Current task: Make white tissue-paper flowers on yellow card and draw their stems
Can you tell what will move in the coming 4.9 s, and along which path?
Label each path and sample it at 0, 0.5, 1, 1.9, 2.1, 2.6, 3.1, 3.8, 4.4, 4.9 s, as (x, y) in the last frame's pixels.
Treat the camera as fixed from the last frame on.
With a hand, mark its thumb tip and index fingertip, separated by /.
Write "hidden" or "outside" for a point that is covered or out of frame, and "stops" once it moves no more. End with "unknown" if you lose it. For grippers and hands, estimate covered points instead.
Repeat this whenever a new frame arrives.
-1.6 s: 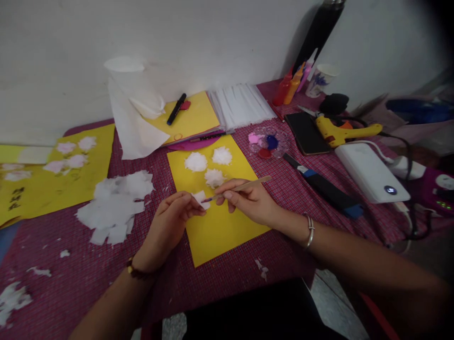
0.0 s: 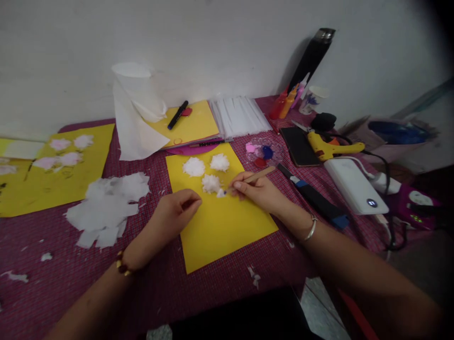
wooden craft stick with purple tip: (250, 179) (237, 197) (234, 203) (262, 168) (262, 167) (272, 175) (271, 173) (254, 194) (255, 193) (259, 188)
small white tissue piece: (221, 193) (212, 193) (213, 194) (224, 184) (224, 184) (222, 181) (224, 175) (213, 195) (212, 193) (221, 197)
left hand: (202, 206)/(202, 211) (201, 206)/(203, 209) (209, 219)/(212, 212) (171, 190)/(172, 191) (214, 187)/(210, 188) (219, 175)/(216, 180) (222, 175)/(220, 179) (214, 188)/(212, 191) (210, 195)/(205, 186) (218, 195)/(217, 191)
right hand: (231, 187)/(230, 191) (225, 198)/(218, 200) (222, 206)/(213, 202) (249, 164)/(245, 170) (249, 164)/(245, 170) (257, 170)/(248, 175) (257, 169)/(249, 173) (237, 193)/(228, 197) (238, 192)/(230, 194) (237, 189)/(231, 190)

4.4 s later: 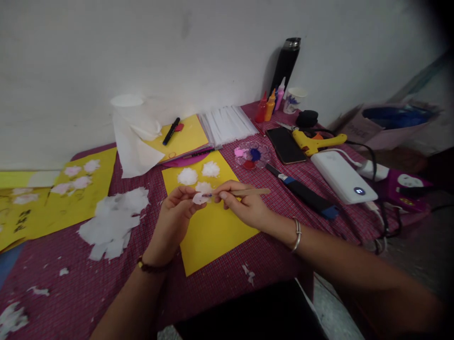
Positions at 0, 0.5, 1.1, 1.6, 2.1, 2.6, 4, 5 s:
wooden craft stick with purple tip: (236, 194) (239, 189) (234, 179) (231, 176) (225, 190) (221, 196) (230, 183) (237, 175)
small white tissue piece: (200, 198) (207, 200) (218, 189) (215, 194) (202, 194) (200, 197) hidden hidden
left hand: (198, 200)/(194, 192) (205, 199)/(204, 196) (213, 194)/(216, 190) (204, 196)/(206, 199) (203, 190)/(204, 192) (205, 188)/(203, 193) (141, 232)/(144, 235) (202, 193)/(202, 196)
right hand: (221, 194)/(214, 197) (219, 192)/(215, 194) (228, 174)/(225, 181) (222, 177)/(221, 183) (212, 195)/(207, 195) (209, 199)/(202, 200) (215, 190)/(217, 196) (222, 181)/(223, 189)

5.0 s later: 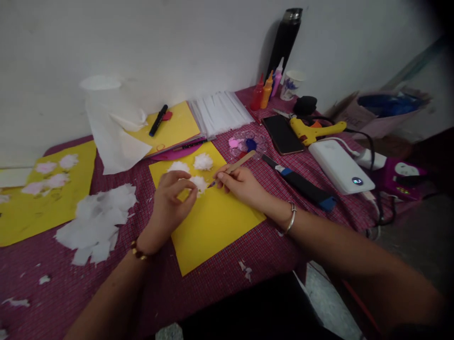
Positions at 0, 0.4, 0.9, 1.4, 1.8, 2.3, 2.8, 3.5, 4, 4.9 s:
wooden craft stick with purple tip: (232, 168) (226, 175) (227, 172) (233, 172) (227, 183) (228, 180) (228, 184) (229, 185) (225, 187) (226, 176)
small white tissue piece: (194, 182) (186, 184) (187, 188) (200, 192) (206, 202) (204, 208) (211, 207) (204, 205) (201, 203) (197, 197)
left hand: (194, 188)/(194, 191) (186, 186)/(182, 189) (188, 191)/(183, 189) (195, 196)/(197, 198) (198, 205)/(204, 191) (200, 202)/(204, 209) (204, 207)/(207, 211) (198, 205)/(202, 208) (200, 202)/(197, 205) (195, 198)/(190, 199)
right hand: (215, 175)/(216, 184) (212, 182)/(209, 187) (214, 177)/(211, 183) (217, 178)/(213, 183) (213, 193)/(211, 199) (213, 189)/(213, 197) (213, 196)/(216, 203) (213, 194)/(214, 201) (209, 194)/(206, 197) (210, 182)/(209, 184)

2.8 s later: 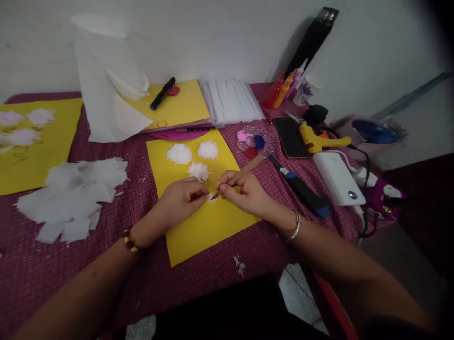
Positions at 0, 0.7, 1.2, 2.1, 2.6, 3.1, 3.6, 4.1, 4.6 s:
wooden craft stick with purple tip: (238, 177) (239, 177) (235, 179) (237, 167) (238, 169) (239, 170) (241, 168) (249, 157) (246, 156)
small white tissue piece: (211, 197) (205, 194) (203, 192) (202, 185) (203, 188) (201, 183) (209, 184) (232, 163) (220, 174)
left hand: (205, 196)/(206, 201) (198, 194)/(201, 197) (202, 190)/(198, 193) (200, 185)/(194, 186) (200, 186)/(194, 187) (199, 183)/(194, 176) (207, 195)/(209, 194) (229, 164)/(229, 165) (204, 175)/(206, 179)
right hand: (220, 187)/(221, 194) (220, 184)/(219, 192) (217, 184)/(212, 187) (221, 171)/(216, 173) (221, 173)/(214, 177) (222, 172)/(215, 174) (221, 174)/(220, 181) (243, 147)/(238, 157) (232, 154)/(230, 162)

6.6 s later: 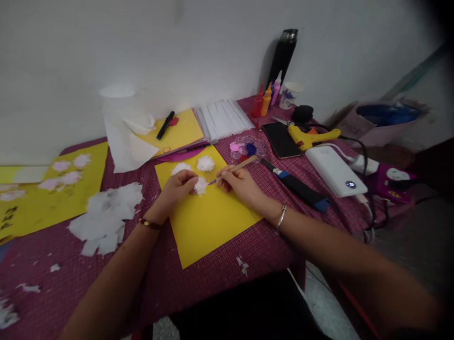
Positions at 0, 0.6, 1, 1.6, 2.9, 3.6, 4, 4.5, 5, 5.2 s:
wooden craft stick with purple tip: (232, 170) (218, 184) (223, 177) (224, 179) (219, 187) (219, 201) (217, 198) (223, 182) (225, 180) (227, 180)
left hand: (199, 181)/(196, 182) (189, 196)/(189, 198) (192, 194)/(197, 194) (189, 198)/(192, 195) (194, 199)/(197, 200) (195, 198)/(193, 191) (195, 199)/(194, 193) (149, 187)/(150, 186) (105, 206)/(106, 208) (115, 214)/(121, 211)
right hand: (220, 173)/(216, 179) (207, 188)/(202, 193) (210, 181)/(206, 184) (210, 184)/(207, 188) (207, 189)/(202, 193) (203, 198)/(196, 199) (205, 195)/(199, 196) (212, 187)/(209, 192) (213, 184)/(212, 192) (213, 184)/(213, 192)

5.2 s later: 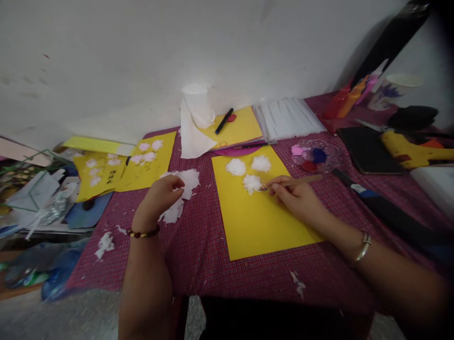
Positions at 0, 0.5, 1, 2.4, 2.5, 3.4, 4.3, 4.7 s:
wooden craft stick with purple tip: (291, 183) (291, 184) (290, 184) (277, 179) (279, 179) (274, 202) (273, 205) (287, 196)
left hand: (179, 191)/(182, 189) (177, 190)/(180, 188) (183, 180)/(182, 182) (253, 200)/(250, 203) (253, 194)/(250, 197) (248, 181)/(245, 189) (246, 189)/(245, 191) (255, 224)/(258, 221)
right hand: (273, 185)/(270, 193) (273, 187)/(271, 197) (272, 187)/(272, 197) (264, 181)/(259, 183) (265, 179)/(261, 182) (263, 200)/(252, 196) (262, 202)/(252, 197) (272, 193)/(261, 192)

